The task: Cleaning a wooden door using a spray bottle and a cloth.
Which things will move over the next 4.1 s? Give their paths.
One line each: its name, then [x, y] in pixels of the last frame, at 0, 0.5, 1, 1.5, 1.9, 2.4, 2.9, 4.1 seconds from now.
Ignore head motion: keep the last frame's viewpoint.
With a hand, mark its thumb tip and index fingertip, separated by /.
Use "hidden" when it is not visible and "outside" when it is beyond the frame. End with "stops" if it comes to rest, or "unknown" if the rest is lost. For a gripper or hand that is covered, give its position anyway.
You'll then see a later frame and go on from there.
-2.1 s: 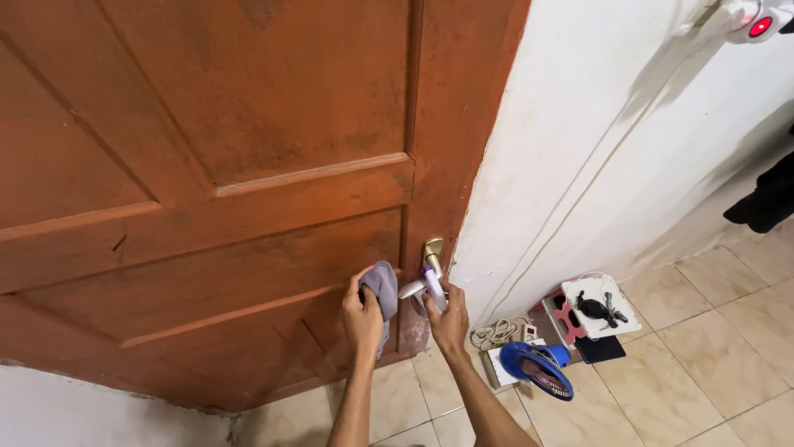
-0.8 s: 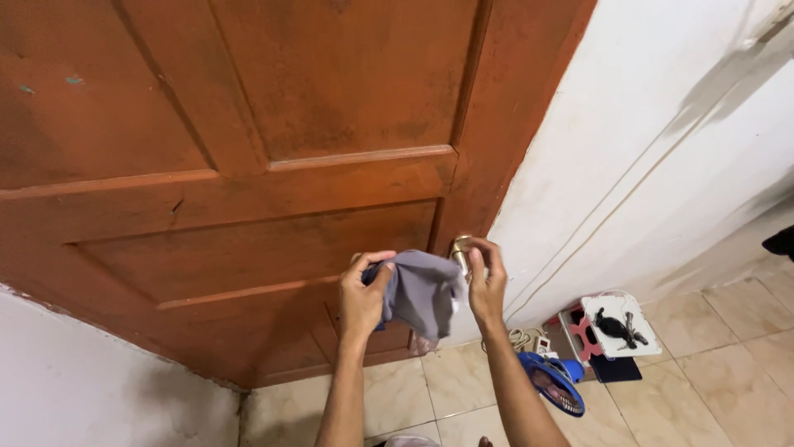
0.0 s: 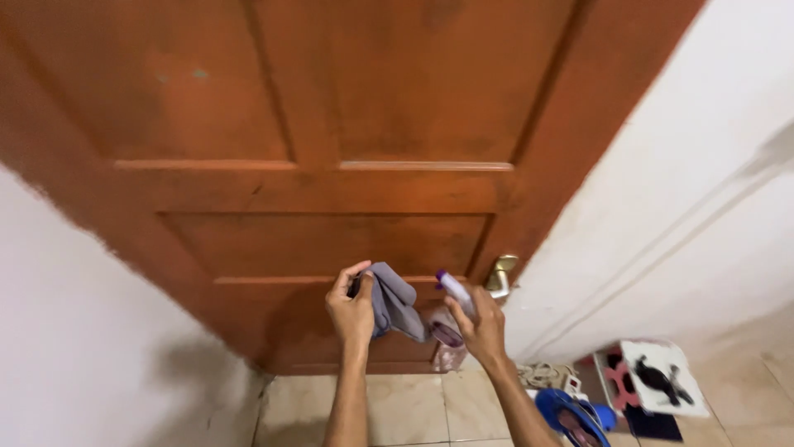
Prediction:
spray bottle with purple nozzle: [450, 313] [286, 232] [284, 226] [278, 222] stops
gray cloth: [393, 302] [277, 341] [266, 347] [294, 312] [312, 302] [369, 306] [359, 322] [294, 302]
left hand: [367, 272]/[367, 264] [255, 326]/[252, 313] [237, 328]/[233, 317] [254, 287]/[255, 277] [266, 279]/[279, 272] [313, 281]/[310, 259] [295, 298]/[284, 291] [204, 273]/[258, 256]
right hand: [448, 299]/[458, 283] [274, 194]/[290, 169] [273, 193]/[284, 166] [321, 286]/[316, 280] [342, 230]/[344, 241] [405, 239]/[407, 251] [397, 297]/[384, 297] [362, 256]/[350, 253]

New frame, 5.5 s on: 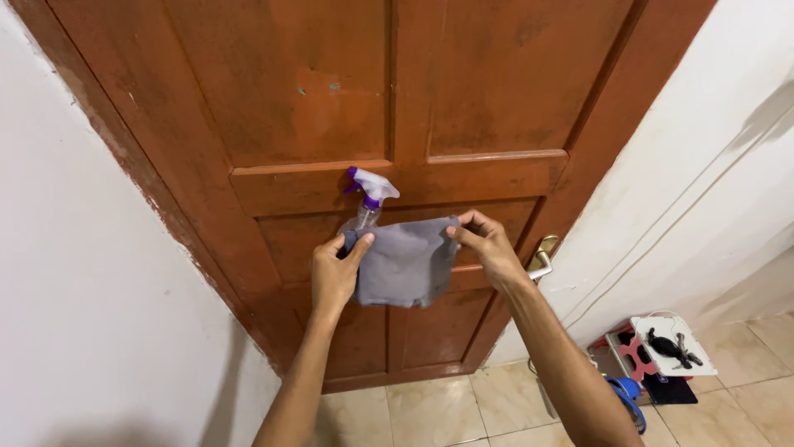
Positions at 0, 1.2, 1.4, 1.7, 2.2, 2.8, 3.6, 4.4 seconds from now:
gray cloth: [402, 262] [406, 240] [414, 236] [453, 209] [418, 247] [403, 247] [430, 98] [398, 82]
left hand: [369, 236]/[366, 244] [331, 252]/[343, 240] [337, 261]/[357, 260] [418, 293]/[421, 287] [409, 235]/[412, 225] [392, 223]/[369, 173] [400, 107]/[391, 90] [416, 93]/[395, 52]
right hand: [450, 229]/[452, 231] [488, 224]/[486, 226] [489, 201]/[489, 209] [506, 175]/[478, 173] [476, 218]/[470, 202] [455, 229]/[452, 216] [413, 118]/[440, 80] [435, 163]/[446, 140]

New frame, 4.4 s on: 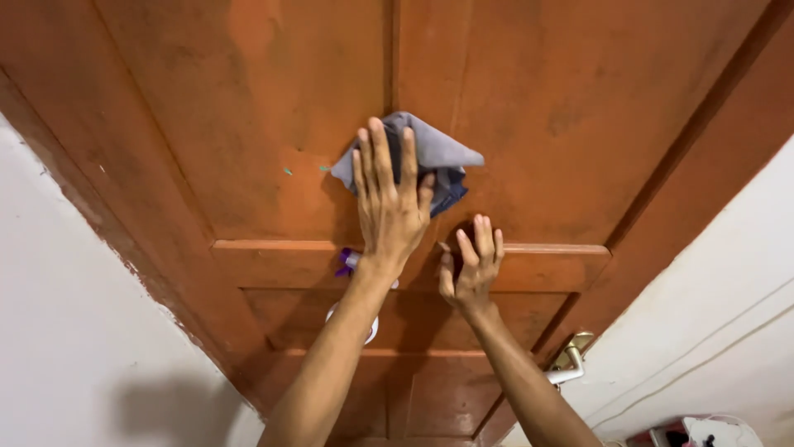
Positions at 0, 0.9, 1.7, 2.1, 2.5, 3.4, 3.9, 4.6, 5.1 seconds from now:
gray cloth: [409, 161] [407, 162] [404, 144] [403, 145] [419, 143] [424, 142] [434, 167] [623, 163] [626, 143]
left hand: [431, 173]/[406, 128] [420, 176]/[403, 135] [406, 163]/[414, 117] [418, 164]/[424, 115] [440, 163]/[459, 117] [444, 162]/[464, 116] [435, 182]/[469, 139] [631, 178]/[669, 141] [634, 160]/[672, 114]
right hand: [452, 248]/[466, 227] [449, 250]/[456, 218] [449, 201]/[458, 162] [447, 202]/[460, 165] [445, 205]/[460, 175] [444, 205]/[456, 172] [509, 211]/[530, 177] [664, 191]/[708, 150] [656, 192]/[696, 154]

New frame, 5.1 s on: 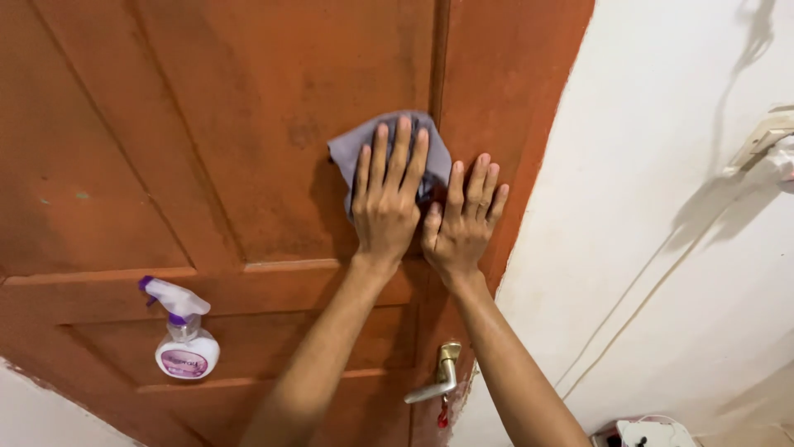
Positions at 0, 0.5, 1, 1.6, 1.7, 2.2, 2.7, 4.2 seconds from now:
gray cloth: [391, 160] [391, 158] [390, 171] [388, 196] [389, 185] [394, 174] [385, 167] [353, 202]
left hand: [406, 175]/[420, 131] [400, 178]/[420, 130] [407, 185]/[420, 145] [408, 207]/[417, 175] [409, 197]/[419, 158] [426, 189]/[425, 148] [426, 186]/[403, 140] [370, 211]/[372, 179]

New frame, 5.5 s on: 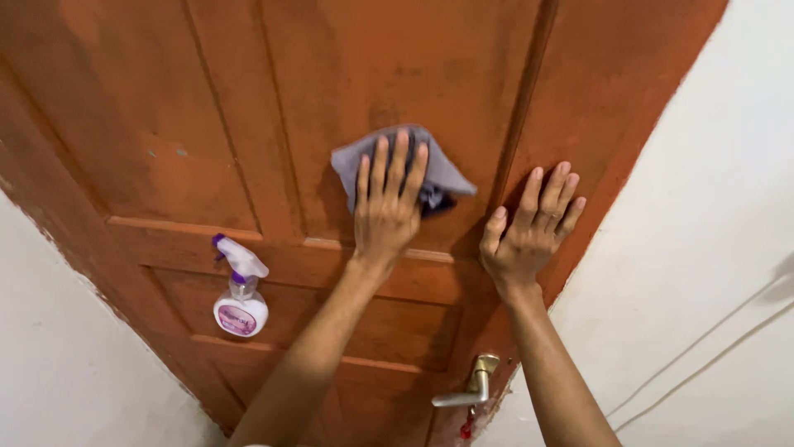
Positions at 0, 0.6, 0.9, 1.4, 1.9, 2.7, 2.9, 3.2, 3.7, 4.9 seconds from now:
gray cloth: [398, 171] [394, 158] [368, 144] [344, 156] [368, 192] [340, 165] [345, 181] [341, 177] [334, 178] [348, 153]
left hand: [405, 184]/[421, 147] [398, 180]/[410, 131] [380, 163]/[391, 115] [359, 179]/[362, 127] [382, 209]/[392, 172] [359, 184]/[347, 135] [366, 197]/[362, 157] [365, 192]/[354, 152] [355, 195]/[329, 154] [373, 172]/[355, 124]
right hand: [506, 205]/[540, 167] [505, 197]/[543, 161] [451, 149]/[457, 102] [439, 144]/[442, 96] stops

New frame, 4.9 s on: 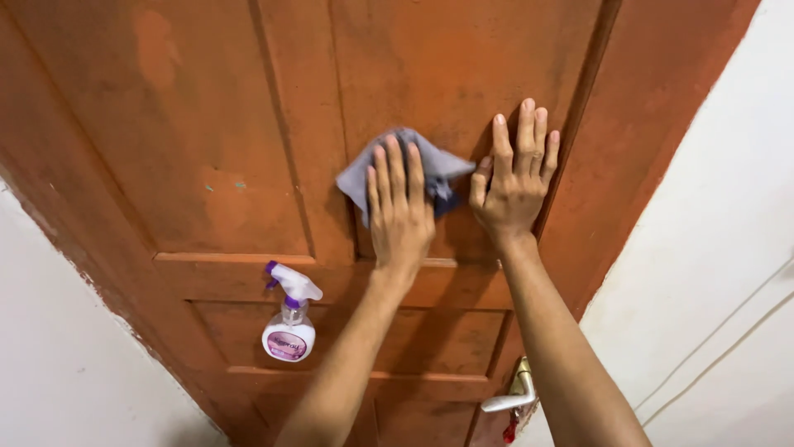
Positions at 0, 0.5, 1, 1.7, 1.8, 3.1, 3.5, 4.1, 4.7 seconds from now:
gray cloth: [401, 174] [423, 200] [420, 196] [387, 178] [390, 196] [325, 188] [325, 183] [324, 186] [317, 169]
left hand: [423, 190]/[410, 145] [444, 214]/[445, 176] [434, 212]/[445, 174] [396, 196]/[384, 153] [393, 211]/[391, 172] [353, 203]/[342, 163] [348, 194]/[343, 153] [348, 198]/[348, 157] [348, 182]/[316, 139]
right hand: [494, 158]/[500, 115] [494, 160]/[499, 117] [494, 160]/[501, 117] [494, 159]/[501, 115] [494, 158]/[502, 115] [391, 148]/[398, 101] [388, 153]/[392, 105] stops

